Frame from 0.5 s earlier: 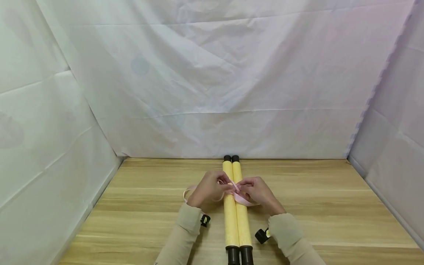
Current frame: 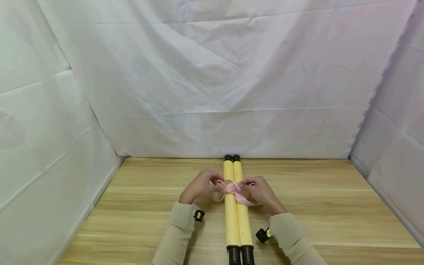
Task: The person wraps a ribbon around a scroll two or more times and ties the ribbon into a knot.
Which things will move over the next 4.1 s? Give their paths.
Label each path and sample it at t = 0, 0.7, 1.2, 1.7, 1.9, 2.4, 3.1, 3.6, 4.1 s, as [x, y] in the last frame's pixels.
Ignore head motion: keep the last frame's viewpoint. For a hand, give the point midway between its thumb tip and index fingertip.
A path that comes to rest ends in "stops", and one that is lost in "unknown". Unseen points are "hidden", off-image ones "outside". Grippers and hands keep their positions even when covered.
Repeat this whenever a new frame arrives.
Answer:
left hand: [224, 187] [222, 187] [222, 184] [218, 187] [216, 189] [215, 194] [221, 181] [225, 179] [225, 179]
right hand: [240, 187] [241, 188] [247, 190] [258, 194] [261, 197] [264, 200] [259, 186] [254, 181] [242, 188]

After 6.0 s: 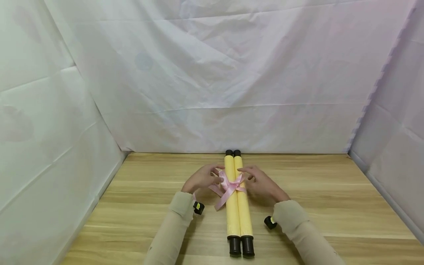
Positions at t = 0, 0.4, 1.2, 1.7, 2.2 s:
left hand: [224, 176] [233, 178] [237, 179] [238, 183] [237, 187]

